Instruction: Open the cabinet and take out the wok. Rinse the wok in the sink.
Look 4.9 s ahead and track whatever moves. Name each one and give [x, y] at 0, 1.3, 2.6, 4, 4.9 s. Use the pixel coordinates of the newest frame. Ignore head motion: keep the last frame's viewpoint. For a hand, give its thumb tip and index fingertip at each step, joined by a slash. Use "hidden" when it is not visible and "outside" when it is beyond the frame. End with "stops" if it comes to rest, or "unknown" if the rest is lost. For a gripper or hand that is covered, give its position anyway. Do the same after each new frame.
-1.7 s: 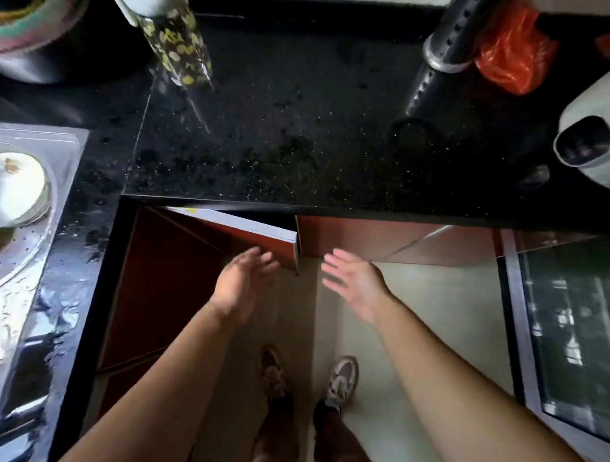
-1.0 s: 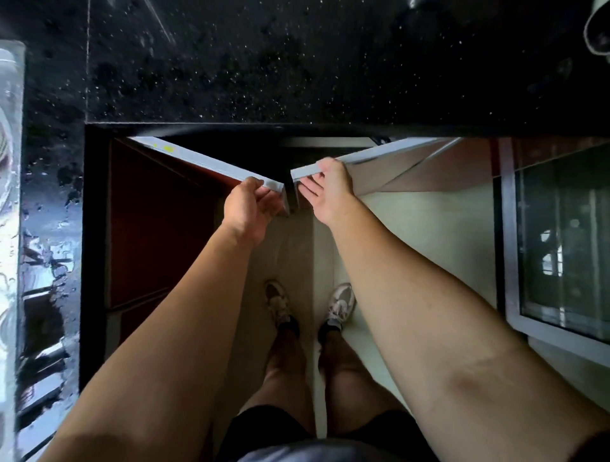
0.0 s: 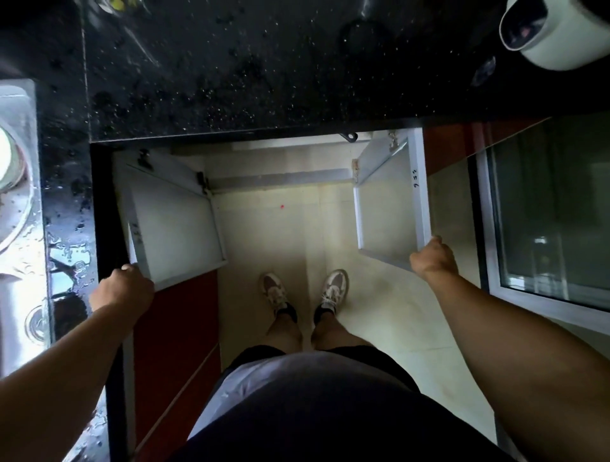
black wok with long handle: [349, 137] [267, 114] [294, 236] outside outside
red cabinet door with silver edge: [393, 200] [388, 173] [388, 173] hidden hidden
left hand: [140, 285]/[135, 282] [243, 120]/[242, 123] [277, 291]/[279, 284] outside outside/[9, 410]
right hand: [416, 255]/[431, 245] [305, 121]/[316, 114] [373, 270]/[394, 269] outside outside

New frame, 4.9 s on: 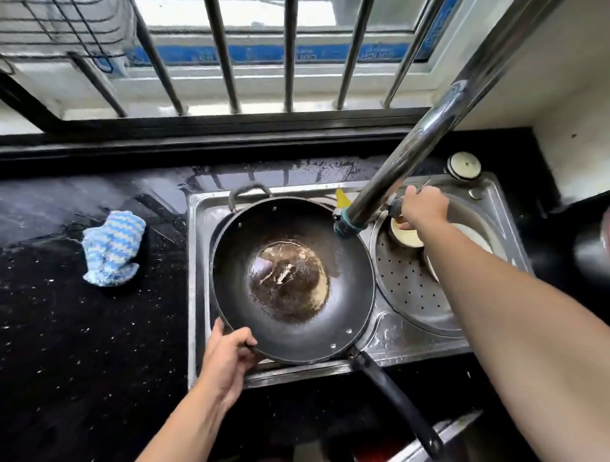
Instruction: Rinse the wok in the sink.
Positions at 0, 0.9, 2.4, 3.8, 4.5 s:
black wok with long handle: [293, 280] [288, 283] [296, 281] [294, 282] [325, 285]
left hand: [255, 347]/[237, 321] [250, 354]/[240, 330] [295, 332]/[297, 305] [286, 349]/[289, 315] [301, 355]/[301, 340]
right hand: [414, 190]/[411, 203] [379, 322]/[389, 347] [359, 380]/[380, 424] [357, 408]/[380, 456] [386, 415]/outside

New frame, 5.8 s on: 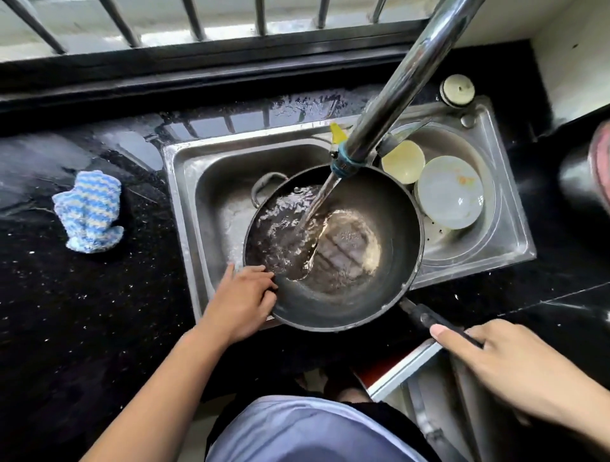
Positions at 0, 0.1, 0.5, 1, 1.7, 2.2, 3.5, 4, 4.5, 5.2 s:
black wok with long handle: [334, 248] [324, 254] [280, 253] [293, 241] [319, 231] [322, 235] hidden [328, 224] [342, 213] [351, 209]
left hand: [273, 291]/[278, 288] [259, 287]/[257, 297] [215, 224]/[209, 253] [268, 189]/[249, 154] [313, 160]/[312, 137] [268, 174]/[258, 147] unknown
right hand: [431, 326]/[494, 360] [425, 332]/[490, 368] [373, 356]/[415, 386] [367, 365]/[392, 372] unknown

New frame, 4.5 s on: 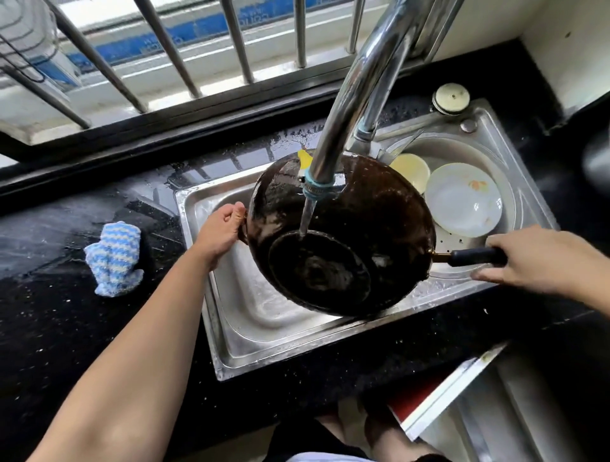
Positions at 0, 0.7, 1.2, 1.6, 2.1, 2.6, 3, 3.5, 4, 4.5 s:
black wok with long handle: [340, 234] [349, 229] [354, 234] [364, 233] [336, 285] [305, 274] [285, 245] [260, 234] [233, 236] [283, 243]
left hand: [244, 200]/[246, 222] [264, 180]/[249, 198] [274, 172]/[254, 199] [280, 177]/[272, 187] [243, 235]/[249, 220] [217, 244]/[224, 229] [194, 233]/[202, 233] [162, 213]/[159, 216] [129, 210]/[126, 212] [183, 213]/[179, 217]
right hand: [464, 274]/[498, 267] [436, 282]/[435, 280] [453, 204]/[438, 212] [451, 205]/[422, 219] [400, 241]/[389, 282] [376, 240]/[369, 276] [357, 217]/[368, 251] [332, 220]/[347, 244] [310, 222]/[314, 254] [352, 223]/[360, 265]

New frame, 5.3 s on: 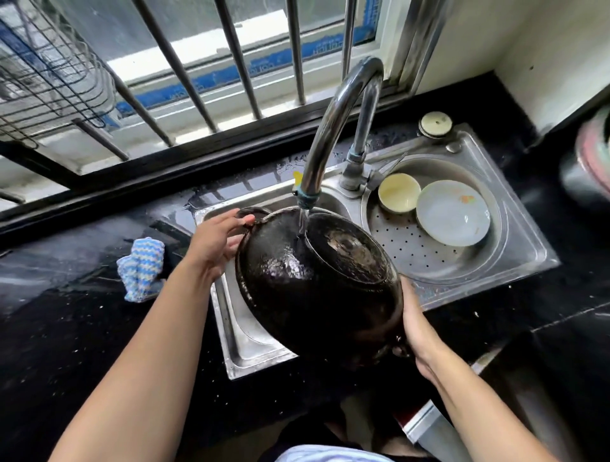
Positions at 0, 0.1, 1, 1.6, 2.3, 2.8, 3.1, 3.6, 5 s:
black wok with long handle: [319, 286] [325, 289] [373, 324] [336, 331] [269, 290] [269, 287] [276, 291] [268, 267] [318, 279]
left hand: [247, 222]/[243, 210] [245, 225]/[245, 211] [286, 251]/[288, 236] [239, 287]/[242, 297] [165, 265]/[159, 277] [179, 219]/[178, 229] [253, 258]/[260, 265] [414, 182]/[407, 165] [243, 321]/[221, 302]
right hand: [402, 276]/[376, 283] [404, 284]/[379, 289] [464, 318]/[449, 336] [414, 282]/[409, 282] [368, 303]/[369, 341] [344, 338]/[357, 356] [339, 341]/[360, 360] [335, 333]/[349, 354] [366, 329]/[377, 354]

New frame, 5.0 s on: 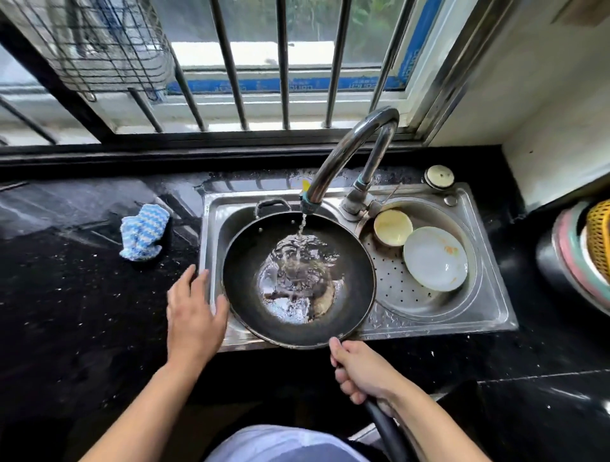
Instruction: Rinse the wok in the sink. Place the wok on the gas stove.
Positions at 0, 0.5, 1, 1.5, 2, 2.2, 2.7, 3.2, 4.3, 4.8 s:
black wok with long handle: [299, 280] [281, 278] [261, 264] [251, 255] [254, 248] [252, 248] [244, 275] [238, 297] outside outside
left hand: [223, 300]/[208, 278] [217, 251]/[214, 243] [220, 210]/[222, 199] [249, 181]/[246, 179] [272, 172]/[262, 165] [258, 172]/[253, 170] [172, 228]/[186, 234] [170, 299]/[179, 289] outside outside
right hand: [329, 335]/[334, 360] [316, 333]/[322, 360] [296, 326]/[301, 350] unknown

